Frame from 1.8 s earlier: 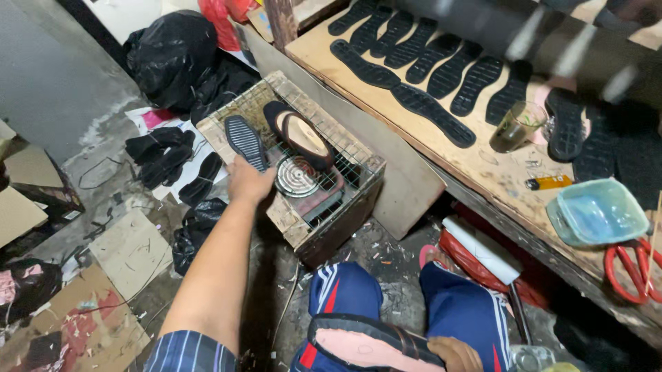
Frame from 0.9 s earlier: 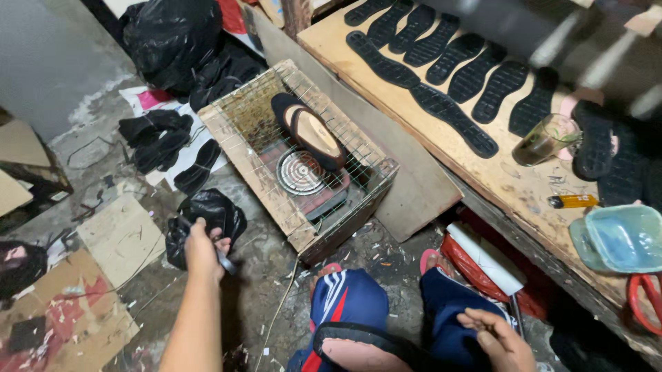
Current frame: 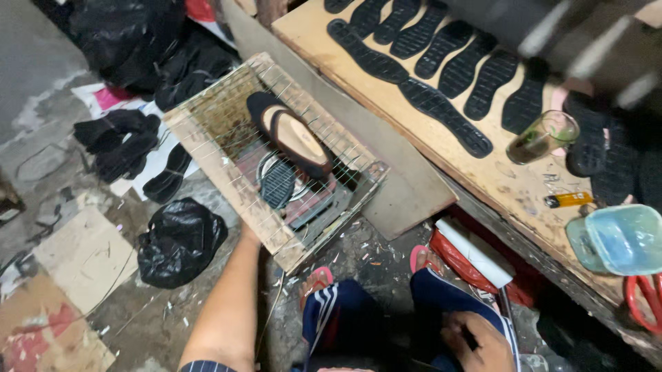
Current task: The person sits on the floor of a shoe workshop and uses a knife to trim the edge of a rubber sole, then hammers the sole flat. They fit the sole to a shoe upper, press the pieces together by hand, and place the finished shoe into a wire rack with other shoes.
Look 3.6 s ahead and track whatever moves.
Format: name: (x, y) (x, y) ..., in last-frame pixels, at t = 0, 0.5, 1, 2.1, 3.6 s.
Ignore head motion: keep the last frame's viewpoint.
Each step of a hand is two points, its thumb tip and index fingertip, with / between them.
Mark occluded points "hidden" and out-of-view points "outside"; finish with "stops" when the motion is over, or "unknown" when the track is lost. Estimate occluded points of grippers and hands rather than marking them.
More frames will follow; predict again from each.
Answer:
left hand: (287, 188)/(266, 169) (300, 192)/(268, 160) (295, 184)/(270, 164) (237, 192)/(260, 180) (208, 202)/(224, 186)
right hand: (448, 333)/(450, 319) (445, 335)/(447, 323) (432, 339)/(438, 319) (433, 340)/(440, 324) (435, 331)/(440, 321)

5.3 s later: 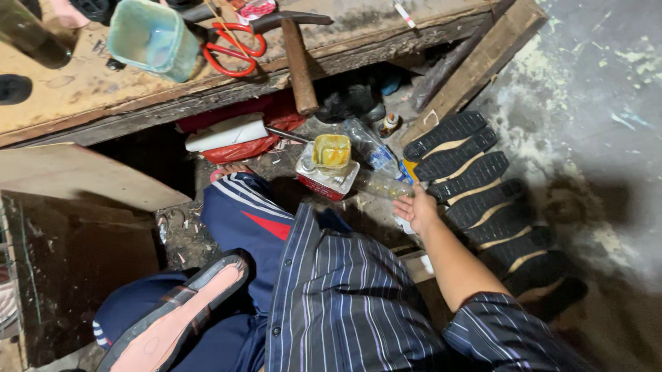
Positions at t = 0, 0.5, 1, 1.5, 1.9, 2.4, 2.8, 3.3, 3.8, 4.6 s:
black ribbed rubber sole: hidden outside outside outside outside outside outside outside (112, 234) (122, 349)
black shoe upper with pink underside and brown stripes: (181, 315) (181, 315) (181, 315) (181, 315) (181, 315) (181, 315) (181, 315) (181, 315) outside outside
right hand: (413, 169)/(404, 177) (463, 165)/(456, 166) (309, 126)/(297, 111) outside outside outside outside (33, 314)/(18, 303) (118, 235)/(79, 246) (131, 332)/(118, 329)

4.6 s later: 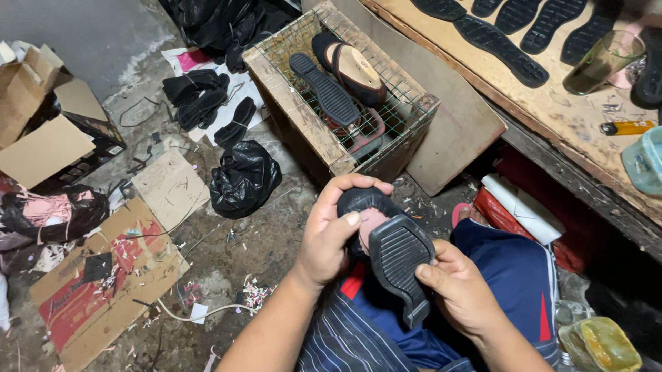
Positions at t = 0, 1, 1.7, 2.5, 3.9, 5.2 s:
black ribbed rubber sole: (401, 263) (384, 249) (374, 261) (358, 221) (423, 258) (463, 309)
black shoe upper with pink underside and brown stripes: (370, 219) (368, 221) (360, 237) (351, 240) (418, 246) (443, 292)
left hand: (357, 216)/(370, 182) (370, 227)/(365, 187) (360, 242)/(356, 201) (300, 168)/(306, 159) (350, 241)/(344, 223) (422, 305)/(415, 275)
right hand: (421, 268)/(411, 252) (404, 253)/(398, 243) (394, 268)/(387, 256) (399, 279)/(397, 226) (486, 301)/(499, 259) (510, 331)/(516, 327)

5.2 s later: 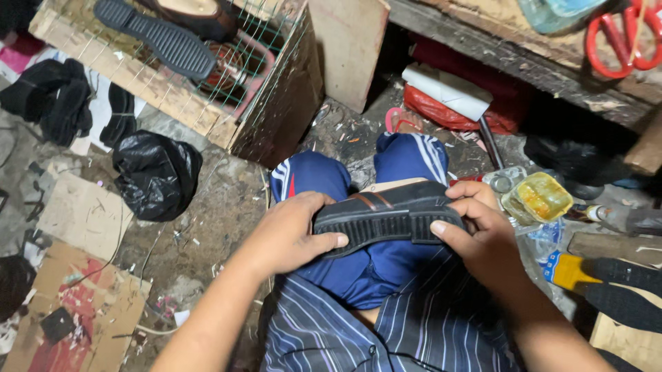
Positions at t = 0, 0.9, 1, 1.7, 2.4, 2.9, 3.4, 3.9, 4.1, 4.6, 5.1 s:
black ribbed rubber sole: (388, 227) (360, 263) (356, 264) (360, 251) (367, 246) (368, 260) (374, 260) (366, 271) (364, 273) (354, 275) (347, 270)
black shoe upper with pink underside and brown stripes: (388, 205) (344, 211) (341, 212) (346, 215) (353, 210) (361, 221) (365, 222) (358, 227) (355, 229) (337, 232) (324, 231)
left hand: (344, 243)/(334, 213) (310, 161)/(355, 161) (303, 158)/(343, 146) (318, 158)/(353, 162) (331, 154)/(362, 160) (343, 203)/(365, 183) (354, 210)/(373, 188) (369, 272)/(363, 203) (364, 264)/(359, 202) (343, 253)/(344, 207) (332, 253)/(326, 210)
right hand: (438, 229)/(442, 222) (369, 262)/(357, 227) (369, 257)/(359, 221) (386, 223)/(385, 194) (398, 214)/(398, 187) (398, 242)/(399, 211) (402, 242)/(403, 214) (389, 259)/(394, 231) (381, 262)/(385, 235) (365, 263)/(371, 226) (347, 257)/(354, 239)

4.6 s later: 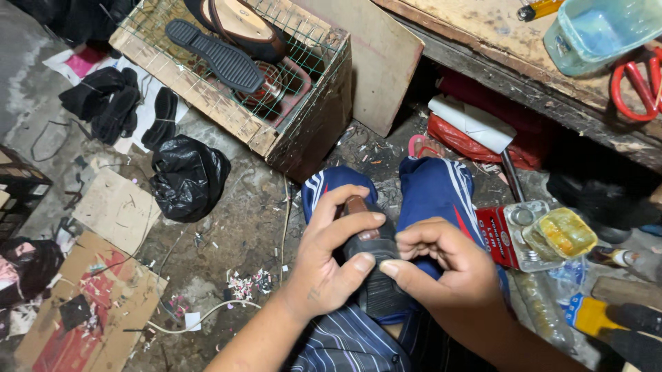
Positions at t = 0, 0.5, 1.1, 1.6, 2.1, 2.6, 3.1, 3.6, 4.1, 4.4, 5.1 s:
black ribbed rubber sole: (381, 281) (373, 277) (368, 241) (387, 238) (386, 236) (388, 229) (395, 210) (394, 232) (389, 236) stops
black shoe upper with pink underside and brown stripes: (367, 240) (354, 238) (362, 221) (376, 223) (376, 221) (382, 214) (395, 201) (393, 211) (389, 214) stops
left hand: (373, 258)/(378, 217) (363, 259)/(359, 218) (334, 247)/(312, 213) (329, 258)/(322, 220) (329, 250)/(323, 223) (328, 233)/(326, 213) (332, 194)/(338, 186) (357, 230)/(345, 204) (374, 239)/(341, 209) (374, 238)/(342, 209) (361, 241)/(342, 209)
right hand: (390, 273)/(398, 239) (373, 266)/(380, 249) (348, 253)/(351, 215) (344, 258)/(347, 239) (340, 253)/(347, 233) (349, 238)/(353, 212) (426, 218)/(433, 188) (405, 237)/(406, 204) (396, 243)/(405, 219) (394, 236)/(403, 219) (386, 236)/(387, 215)

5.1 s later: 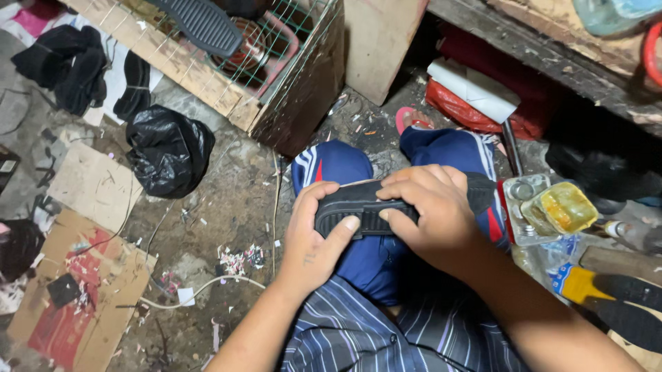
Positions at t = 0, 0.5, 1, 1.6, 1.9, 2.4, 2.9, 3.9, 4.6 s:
black ribbed rubber sole: (385, 219) (396, 222) (393, 221) (396, 220) (396, 221) (386, 219) (410, 215) (406, 218) (417, 220)
black shoe upper with pink underside and brown stripes: (385, 196) (389, 201) (387, 201) (390, 200) (390, 201) (386, 194) (403, 189) (398, 194) (412, 195)
left hand: (355, 224)/(335, 189) (339, 230)/(336, 197) (339, 225)/(336, 202) (340, 221)/(335, 201) (341, 223)/(335, 202) (351, 215)/(334, 191) (386, 219)/(375, 180) (396, 215)/(378, 186) (406, 223)/(404, 178)
right hand: (383, 219)/(384, 196) (359, 232)/(366, 214) (356, 229)/(365, 214) (374, 230)/(376, 206) (372, 221)/(380, 208) (389, 212)/(396, 178) (422, 218)/(430, 183) (413, 206)/(424, 195) (433, 214)/(441, 193)

